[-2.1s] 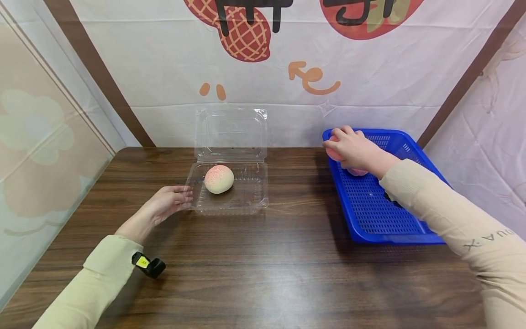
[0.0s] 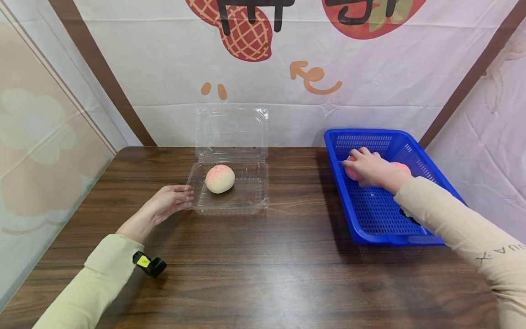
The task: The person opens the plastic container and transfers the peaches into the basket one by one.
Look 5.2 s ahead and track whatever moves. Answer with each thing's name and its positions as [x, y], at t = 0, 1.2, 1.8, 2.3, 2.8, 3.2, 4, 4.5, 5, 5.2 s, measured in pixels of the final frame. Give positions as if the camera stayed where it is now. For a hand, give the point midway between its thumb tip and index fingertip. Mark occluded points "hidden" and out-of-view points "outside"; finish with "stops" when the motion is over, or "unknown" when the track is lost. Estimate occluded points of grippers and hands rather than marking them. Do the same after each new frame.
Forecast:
pink and cream peach: [356, 169] [354, 174] [358, 182] stops
right hand: [339, 176] [337, 179] [339, 182] [338, 182] [339, 176] [340, 170] [335, 162] [329, 162] [326, 160] [324, 159]

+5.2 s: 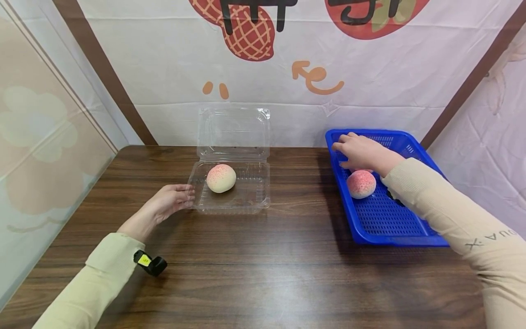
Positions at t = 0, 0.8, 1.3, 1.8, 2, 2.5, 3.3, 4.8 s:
right hand: [326, 160] [316, 159] [310, 160] [304, 160] [302, 161] [294, 162] [286, 161] [267, 161]

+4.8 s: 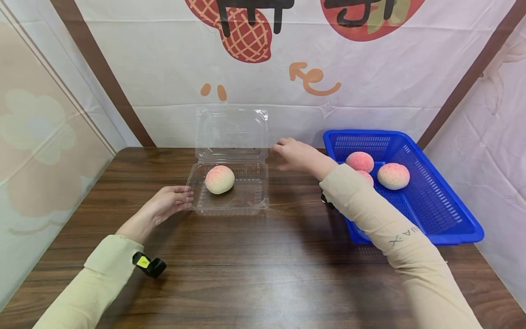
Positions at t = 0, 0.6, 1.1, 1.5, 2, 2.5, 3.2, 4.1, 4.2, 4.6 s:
right hand: [265, 161] [256, 163] [250, 165] [245, 166] [237, 169] [229, 171] [222, 172] [216, 173] [216, 173] [211, 175]

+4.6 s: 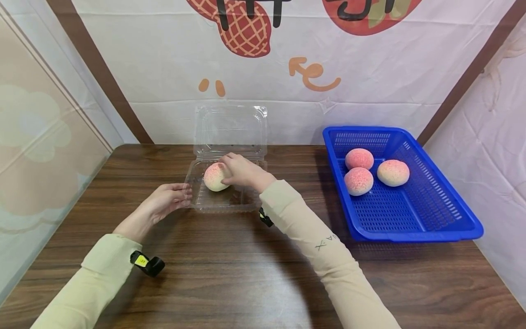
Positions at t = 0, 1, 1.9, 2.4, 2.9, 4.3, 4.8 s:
cream peach with pink blush: [218, 176] [217, 177] [220, 185] [228, 186] [230, 186] [231, 184] [232, 181]
right hand: [209, 172] [203, 175] [203, 183] [209, 189] [211, 188] [216, 189] [216, 187]

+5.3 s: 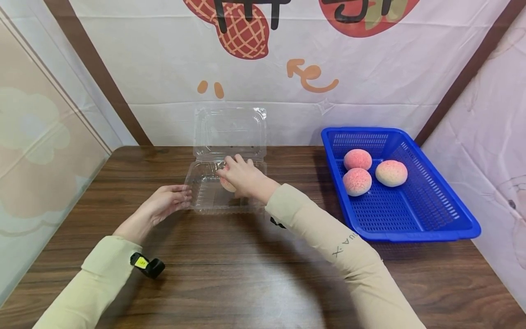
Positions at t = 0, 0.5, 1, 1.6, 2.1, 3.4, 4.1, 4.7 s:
cream peach with pink blush: [233, 179] [234, 178] [237, 176] [241, 174] [247, 174] [263, 169] [274, 166] [285, 164]
right hand: [216, 187] [218, 186] [224, 182] [227, 176] [227, 176] [243, 170] [253, 168] [265, 166]

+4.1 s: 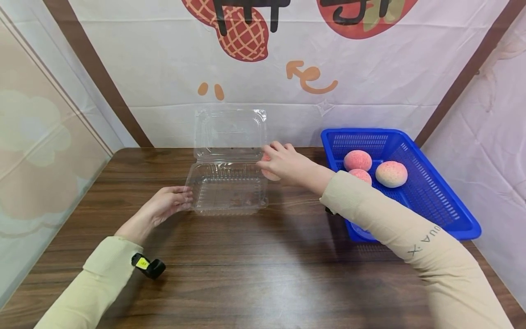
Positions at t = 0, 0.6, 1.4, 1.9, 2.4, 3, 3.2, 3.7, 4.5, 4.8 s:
cream peach with pink blush: [274, 166] [285, 165] [298, 163] [308, 162] [320, 160] [332, 161] [338, 161] [347, 162] [364, 166] [370, 169]
right hand: [253, 169] [265, 167] [282, 168] [292, 170] [305, 168] [318, 168] [322, 169] [330, 169] [347, 173] [353, 175]

